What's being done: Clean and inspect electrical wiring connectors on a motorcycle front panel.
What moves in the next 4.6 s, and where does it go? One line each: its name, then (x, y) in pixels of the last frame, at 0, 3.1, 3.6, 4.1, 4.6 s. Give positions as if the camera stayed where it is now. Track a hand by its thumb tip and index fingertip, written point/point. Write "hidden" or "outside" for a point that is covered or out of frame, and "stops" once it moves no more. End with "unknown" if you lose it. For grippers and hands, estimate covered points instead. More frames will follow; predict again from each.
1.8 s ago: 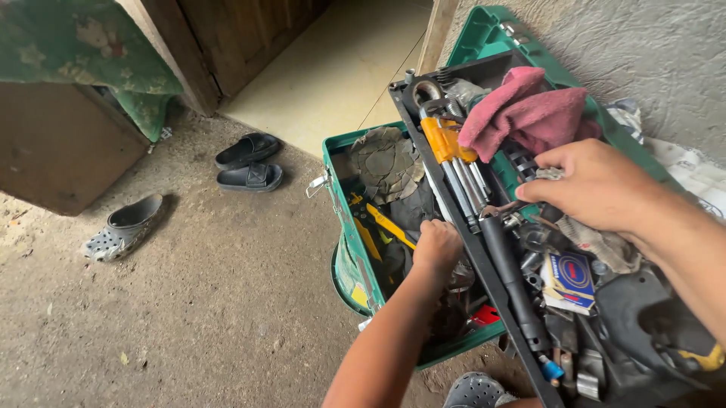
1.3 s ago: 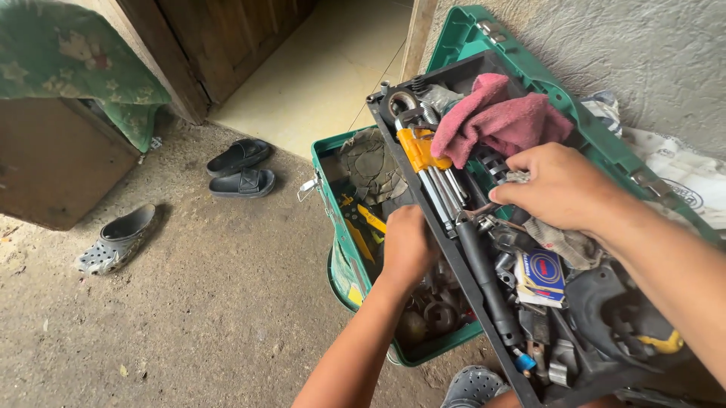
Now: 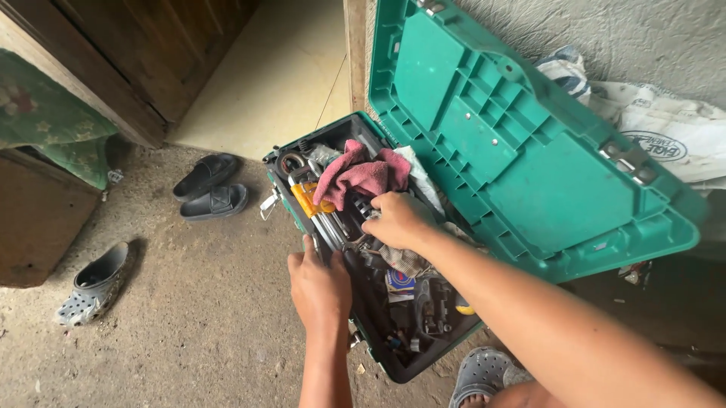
black toolbox tray with tools: (372, 249) outside stops
dirty grey rag: (406, 260) (361, 221) (335, 191) (288, 194) (333, 247)
yellow and red screwdriver: hidden outside outside (438, 267) (401, 264)
left hand: (336, 254)/(303, 236) (370, 250)/(348, 228) (318, 192)/(310, 191) (257, 212)/(252, 207) (287, 255)/(289, 248)
right hand: (367, 226)/(376, 214) outside outside (459, 264)/(474, 266) (407, 260)/(417, 257)

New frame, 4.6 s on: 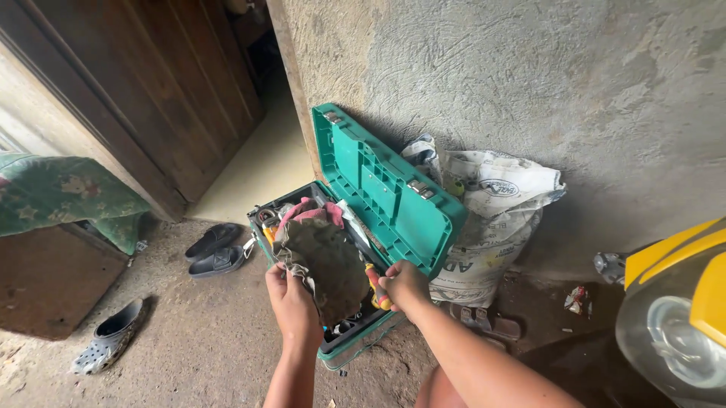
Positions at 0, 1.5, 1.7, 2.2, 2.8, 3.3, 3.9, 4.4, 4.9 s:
dirty grey rag: (323, 266) outside outside outside outside outside outside outside outside
left hand: (291, 265)/(292, 262) outside outside outside outside outside outside outside outside
right hand: (381, 281)/(389, 279) outside outside outside outside outside outside outside outside

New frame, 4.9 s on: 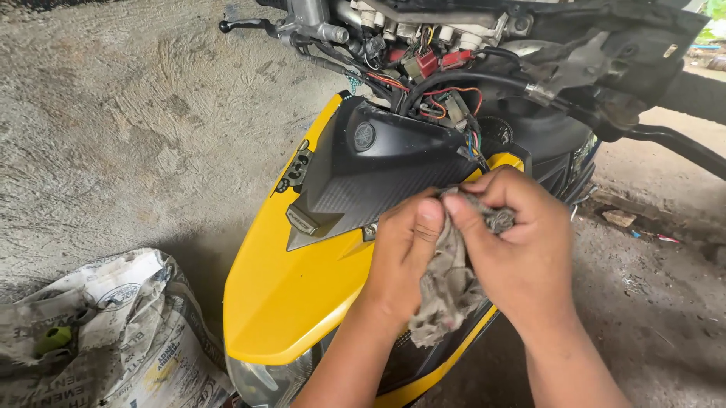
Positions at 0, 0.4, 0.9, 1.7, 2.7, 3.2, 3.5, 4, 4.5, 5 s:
dirty grey rag: (450, 272) (443, 274) (500, 312) (457, 250) (432, 273) (437, 278) (428, 283) (460, 339) (439, 296) (495, 314)
black wired switch connector: (447, 194) (441, 192) (440, 207) hidden (451, 190) (457, 188) (453, 186) (433, 204) (420, 204) (459, 192)
left hand: (435, 202)/(452, 212) (428, 199)/(456, 204) (458, 212)/(450, 193) (435, 200)/(453, 207) (462, 228)/(455, 213) (459, 226)/(456, 208) (456, 221)/(452, 211) (438, 196)/(454, 187) (394, 187)/(440, 200) (432, 148)/(481, 182)
right hand: (454, 199)/(483, 213) (457, 203)/(481, 212) (519, 256)/(528, 236) (497, 181)/(503, 182) (465, 191)/(494, 199) (458, 191)/(490, 199) (448, 199)/(480, 200) (502, 267)/(502, 256) (449, 252)/(460, 231) (496, 274)/(500, 258)

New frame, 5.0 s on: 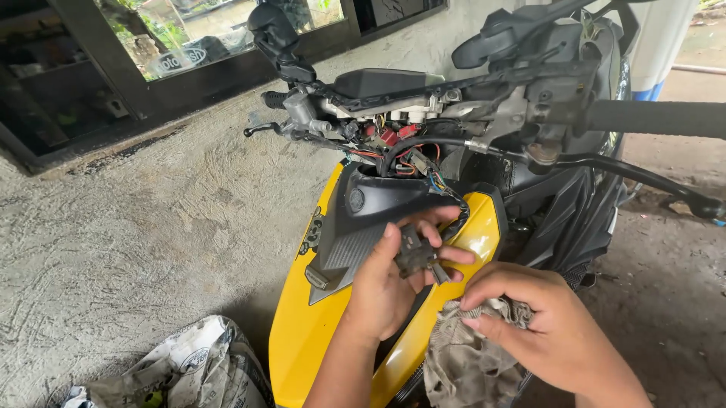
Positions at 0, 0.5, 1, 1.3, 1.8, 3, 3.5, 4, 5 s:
dirty grey rag: (474, 357) (448, 322) (425, 298) (431, 291) (427, 301) (432, 290) (441, 315) (432, 289) (451, 349)
black wired switch connector: (415, 253) (417, 241) (414, 235) (411, 228) (411, 230) (413, 246) (413, 242) (414, 245) (414, 253)
left hand: (385, 221)/(433, 241) (381, 208)/(422, 237) (388, 210)/(449, 209) (386, 207)/(452, 201) (380, 210)/(444, 191) (377, 215)/(441, 216) (375, 215)/(435, 224) (371, 223)/(442, 195) (378, 218)/(422, 247)
right hand: (470, 318)/(470, 303) (465, 310)/(462, 286) (418, 263)/(432, 243) (428, 250)/(444, 237) (429, 251)/(441, 243) (460, 236)/(478, 237) (451, 279)/(456, 257) (417, 224)/(426, 214) (466, 314)/(471, 284)

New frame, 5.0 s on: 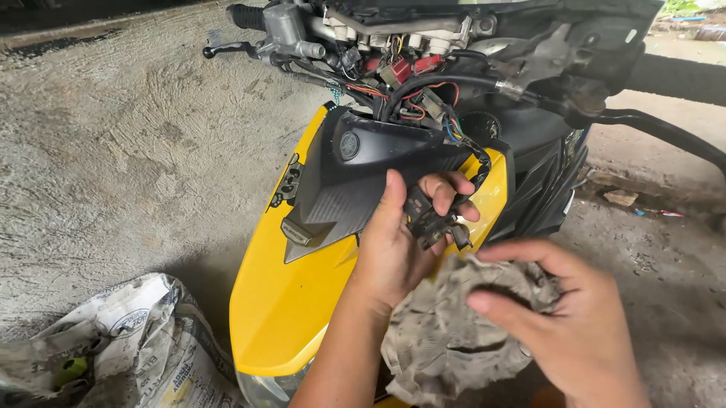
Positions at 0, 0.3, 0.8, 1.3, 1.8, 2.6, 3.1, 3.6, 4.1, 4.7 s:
dirty grey rag: (459, 329) (442, 280) (439, 288) (438, 284) (435, 289) (434, 299) (576, 328) (516, 327) (486, 299) (481, 295)
black wired switch connector: (428, 218) (425, 205) (421, 209) (412, 209) (411, 210) (411, 209) (422, 217) (432, 218) (473, 204) (476, 198)
left hand: (384, 171)/(438, 211) (399, 173)/(461, 189) (400, 172)/(466, 147) (394, 169)/(462, 145) (393, 168)/(464, 146) (367, 179)/(462, 156) (369, 168)/(462, 167) (394, 178)/(429, 206) (470, 175)/(489, 180) (496, 190)/(501, 179)
right hand: (480, 290)/(486, 256) (437, 236)/(462, 217) (423, 233)/(445, 202) (427, 221)/(443, 198) (426, 222)/(441, 205) (419, 220)/(446, 214) (600, 245)/(584, 236) (531, 263)/(525, 246) (471, 248)/(497, 216) (494, 229)/(495, 210)

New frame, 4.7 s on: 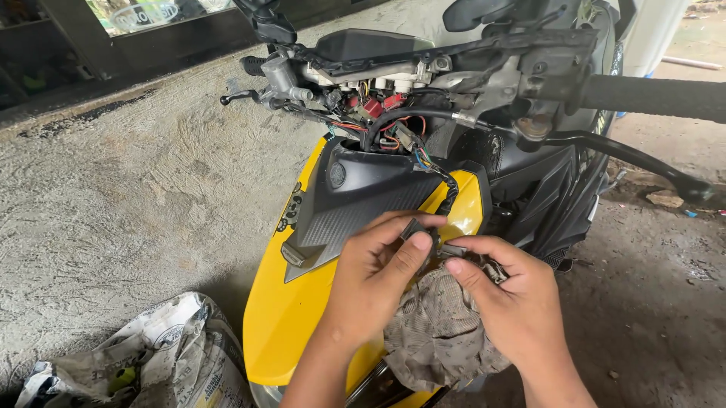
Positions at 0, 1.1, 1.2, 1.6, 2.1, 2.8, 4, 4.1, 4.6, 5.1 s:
dirty grey rag: (440, 329) (432, 343) (432, 343) (421, 332) (399, 349) (394, 353) (399, 339) (396, 341) (391, 347) (391, 332)
black wired switch connector: (424, 239) (395, 245) (396, 246) (408, 250) (420, 257) (407, 256) (401, 249) (398, 248) (398, 251) (391, 253)
left hand: (423, 236)/(438, 223) (354, 201)/(411, 234) (356, 202)/(413, 235) (377, 208)/(423, 241) (398, 223)/(431, 253) (377, 216)/(414, 253) (370, 211)/(413, 245) (368, 210)/(412, 244) (366, 211)/(409, 245) (359, 213)/(404, 245)
right hand: (451, 266)/(452, 247) (460, 333)/(455, 318) (458, 327)/(455, 321) (429, 317)/(441, 293) (407, 330)/(420, 277) (411, 322)/(411, 288) (414, 298)/(418, 270) (410, 303)/(412, 281) stops

